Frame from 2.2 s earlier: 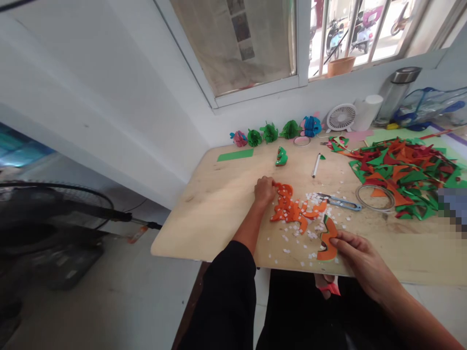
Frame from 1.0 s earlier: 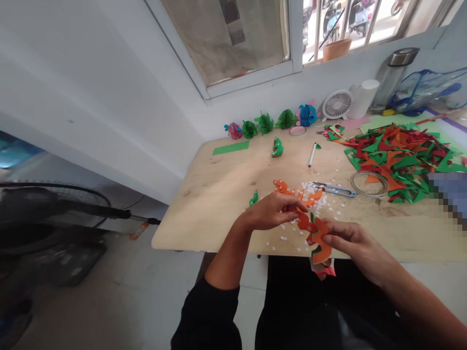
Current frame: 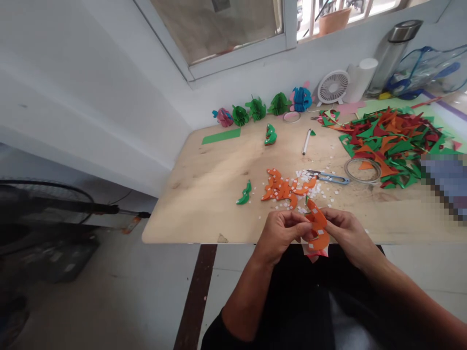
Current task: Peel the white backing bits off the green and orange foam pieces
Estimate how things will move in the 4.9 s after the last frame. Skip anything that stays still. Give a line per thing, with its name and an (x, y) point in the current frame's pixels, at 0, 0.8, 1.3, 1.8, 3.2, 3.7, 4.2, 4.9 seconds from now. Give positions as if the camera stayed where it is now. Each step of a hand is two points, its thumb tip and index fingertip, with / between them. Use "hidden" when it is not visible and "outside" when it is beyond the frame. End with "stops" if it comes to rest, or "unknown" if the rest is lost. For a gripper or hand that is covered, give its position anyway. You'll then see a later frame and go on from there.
layered orange and green cutout stack: (319, 227) (312, 215) (311, 213) (304, 212) (322, 246) (329, 251) (327, 248) (321, 234)
orange cutout with white backing bits: (318, 233) (311, 217) (310, 216) (304, 214) hidden hidden hidden hidden
left hand: (316, 226)/(311, 230) (312, 216)/(306, 219) (311, 211)/(307, 213) (302, 212)/(298, 213) (318, 243)/(312, 242) (317, 241)/(317, 235) (316, 229)/(319, 228) (308, 218)/(308, 218)
right hand: (313, 218)/(311, 227) (312, 218)/(307, 220) (310, 214)/(304, 218) (303, 214)/(296, 214) (324, 243)/(319, 238) (326, 244)/(319, 239) (324, 238)/(316, 235) (316, 225)/(308, 226)

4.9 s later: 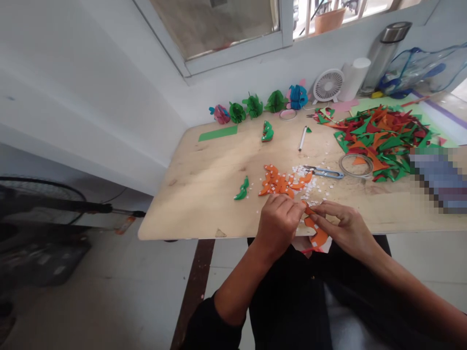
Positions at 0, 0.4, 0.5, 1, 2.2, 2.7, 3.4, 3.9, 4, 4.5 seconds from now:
layered orange and green cutout stack: (316, 225) (313, 221) (313, 219) (308, 209) (299, 191) (299, 188) (302, 185) stops
left hand: (304, 209)/(304, 210) (298, 206)/(300, 210) (296, 205)/(300, 209) (287, 199)/(287, 206) (296, 196)/(295, 193) (300, 198)/(301, 199) stops
right hand: (311, 216)/(304, 218) (307, 211)/(305, 217) (306, 209)/(305, 216) (303, 201)/(301, 206) (299, 197)/(303, 200) (304, 199)/(304, 199) stops

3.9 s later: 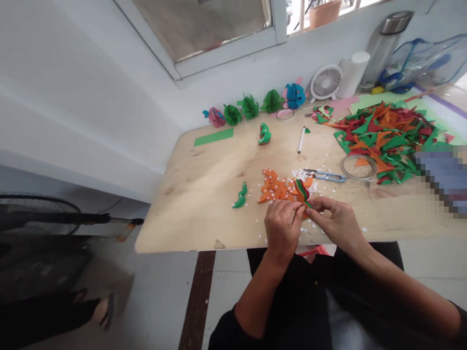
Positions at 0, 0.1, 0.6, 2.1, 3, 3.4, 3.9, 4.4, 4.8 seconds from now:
layered orange and green cutout stack: (302, 193) (302, 194) (302, 192) (305, 189) (306, 188) stops
right hand: (306, 209)/(305, 208) (306, 208)/(306, 208) (306, 207)/(305, 207) (308, 198)/(306, 197) (304, 205)/(308, 213) (303, 206)/(308, 215) (306, 204)/(307, 207) stops

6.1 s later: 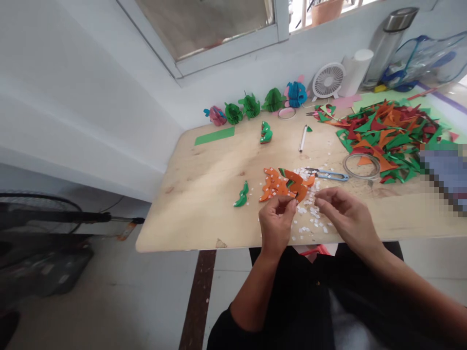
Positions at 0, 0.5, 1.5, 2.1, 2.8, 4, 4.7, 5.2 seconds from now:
layered orange and green cutout stack: (296, 186) (296, 187) (301, 190) (304, 191) (305, 191) (301, 191) (320, 210) (315, 202)
left hand: (297, 202)/(297, 203) (300, 204)/(301, 204) (300, 208)/(302, 206) (301, 210)/(304, 208) (299, 210)/(303, 208) (300, 209)/(296, 209) (315, 227)/(311, 226) (307, 219)/(305, 219)
right hand: (311, 202)/(311, 202) (307, 208)/(307, 215) (308, 211)/(307, 216) (307, 213)/(307, 218) (305, 213)/(306, 219) (317, 209)/(320, 211) (326, 211)/(319, 213) (313, 213)/(319, 220)

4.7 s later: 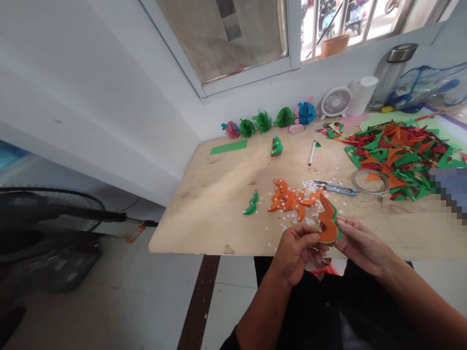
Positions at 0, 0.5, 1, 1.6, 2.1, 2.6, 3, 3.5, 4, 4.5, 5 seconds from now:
layered orange and green cutout stack: (328, 221) (323, 213) (321, 211) (323, 213) (325, 212) (324, 212) (324, 212) (321, 215) (323, 221) (320, 220) (319, 218)
orange cutout with white backing bits: hidden hidden hidden hidden (276, 203) (277, 204) (271, 192) (316, 229) (323, 226) (320, 224) (319, 222)
left hand: (323, 237)/(320, 236) (315, 230)/(314, 230) (312, 228)/(312, 230) (312, 230)/(311, 230) (274, 207)/(275, 203) (269, 202)/(273, 201) (263, 199)/(266, 199) (309, 222)/(305, 222) (318, 221)/(315, 223) (317, 219)/(313, 221) (316, 218)/(311, 220)
right hand: (334, 222)/(327, 224) (321, 223)/(327, 231) (320, 220)/(320, 225) (317, 223)/(315, 219) (319, 222)/(320, 219) (319, 222)/(318, 221) (320, 223)/(318, 220) (318, 224)/(314, 221) (318, 230)/(312, 223) stops

